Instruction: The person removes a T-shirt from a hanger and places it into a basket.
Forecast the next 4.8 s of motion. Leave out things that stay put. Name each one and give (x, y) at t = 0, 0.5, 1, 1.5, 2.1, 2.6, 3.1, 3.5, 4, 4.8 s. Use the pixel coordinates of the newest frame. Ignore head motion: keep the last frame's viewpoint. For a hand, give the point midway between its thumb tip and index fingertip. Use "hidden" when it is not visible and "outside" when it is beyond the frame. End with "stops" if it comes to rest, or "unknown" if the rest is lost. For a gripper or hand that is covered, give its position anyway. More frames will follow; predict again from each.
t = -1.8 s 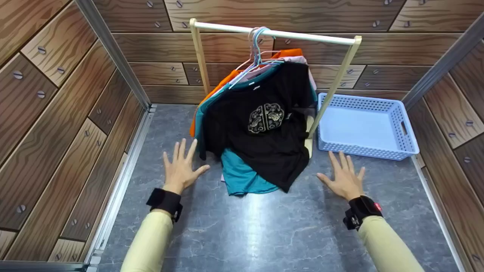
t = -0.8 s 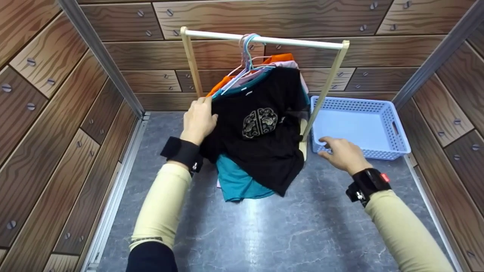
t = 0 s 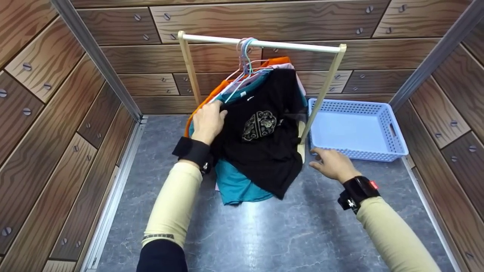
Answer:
black T-shirt: (258, 134) (257, 133) (248, 139) (245, 155) (253, 160) (259, 162) (262, 166) (269, 172) (264, 179) (261, 192)
mint green hanger: (249, 76) (253, 72) (247, 84) (249, 112) (250, 124) (254, 126) (246, 134) (276, 139) (284, 138) (269, 137)
left hand: (232, 113) (231, 105) (210, 107) (211, 122) (250, 130) (256, 130) (242, 138) (272, 142) (287, 137) (274, 134)
right hand: (315, 160) (315, 162) (316, 155) (300, 137) (302, 142) (309, 143) (334, 155) (319, 162) (278, 177) (283, 197)

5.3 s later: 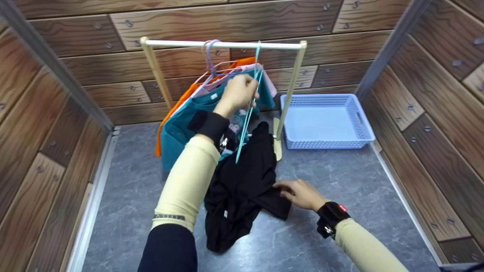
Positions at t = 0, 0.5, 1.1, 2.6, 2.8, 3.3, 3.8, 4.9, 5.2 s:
black T-shirt: (244, 189) (244, 189) (244, 189) (259, 190) (260, 190) (275, 174) (304, 155) (305, 115) (300, 117)
mint green hanger: (250, 102) (267, 95) (268, 87) stops
left hand: (264, 90) (280, 83) (258, 115) (229, 172) (227, 173) (221, 172) (220, 166) (211, 173) (210, 175)
right hand: (283, 192) (284, 199) (274, 188) (274, 199) (282, 195) (298, 162) (334, 129) (330, 102) (318, 115)

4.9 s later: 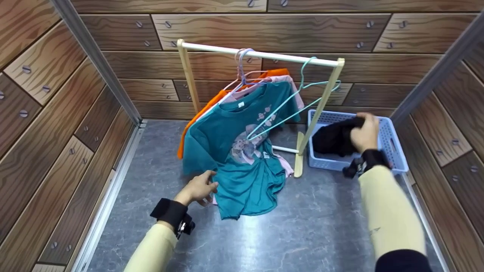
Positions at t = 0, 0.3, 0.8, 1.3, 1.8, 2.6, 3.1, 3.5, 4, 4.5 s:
black T-shirt: (335, 138) (328, 139) (331, 158) stops
teal T-shirt: (240, 146) (240, 146) (240, 146) (240, 146) (242, 145) (245, 144) (245, 142) (237, 158) (238, 179) (240, 183)
blue hanger: (244, 85) (244, 85) (244, 85) (244, 85) (243, 85) (246, 86) (244, 81) (232, 116) (236, 156) (246, 157)
left hand: (227, 180) (225, 182) (230, 184) (227, 165) (215, 125) (226, 120) (218, 117) (204, 140) (204, 167) (214, 171)
right hand: (362, 125) (347, 136) (330, 163) (330, 179) (324, 178) (308, 191) (310, 196) (311, 196) (301, 182) (292, 171)

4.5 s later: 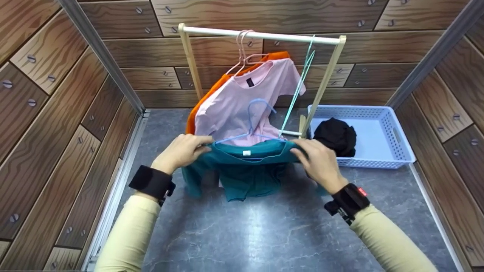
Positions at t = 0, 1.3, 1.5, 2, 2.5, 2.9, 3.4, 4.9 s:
teal T-shirt: (246, 164) (256, 164) (257, 165) (252, 173) (265, 175) (263, 179) (251, 182) (251, 182)
blue hanger: (250, 138) (241, 144) (238, 144) (260, 143) (281, 141) (281, 141) (245, 151) (281, 81)
left hand: (220, 152) (238, 148) (237, 148) (260, 145) (282, 146) (285, 146) (247, 153) (282, 87)
right hand: (296, 150) (315, 155) (315, 156) (291, 162) (251, 183) (245, 196) (270, 191) (289, 191)

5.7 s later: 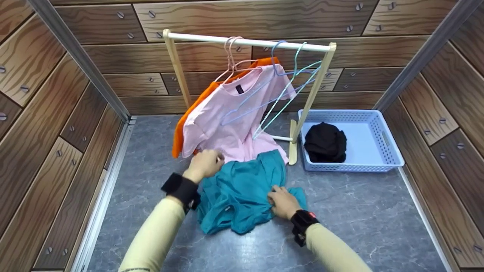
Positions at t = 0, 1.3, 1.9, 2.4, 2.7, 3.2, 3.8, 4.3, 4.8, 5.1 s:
teal T-shirt: (246, 190) (260, 197) (267, 198) (278, 193) (288, 188) (320, 158) (344, 121) (329, 132) (329, 138) (329, 138)
left hand: (232, 163) (229, 180) (234, 181) (233, 180) (233, 179) (232, 178) (231, 180) (229, 185) (229, 174) (221, 140)
right hand: (280, 206) (301, 181) (282, 203) (305, 179) (310, 168) (347, 136) (367, 100) (326, 152) (322, 156) (317, 157)

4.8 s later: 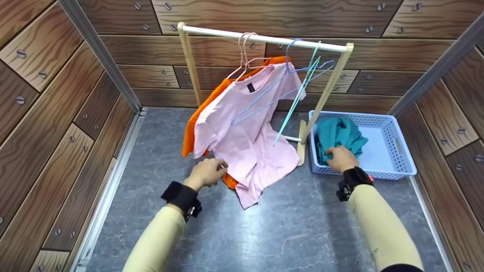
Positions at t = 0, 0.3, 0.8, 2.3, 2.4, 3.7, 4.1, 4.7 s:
pink T-shirt: (247, 132) (247, 132) (246, 134) (240, 145) (238, 149) (252, 176) stops
pink hanger: (247, 70) (247, 70) (248, 69) (226, 90) (223, 95) (255, 149) (249, 157) (242, 158)
left hand: (235, 170) (229, 136) (226, 110) (207, 121) (204, 124) (229, 160) (253, 158) (247, 158)
right hand: (330, 159) (325, 160) (304, 179) (298, 195) (298, 196) (300, 172) (295, 175) (306, 174)

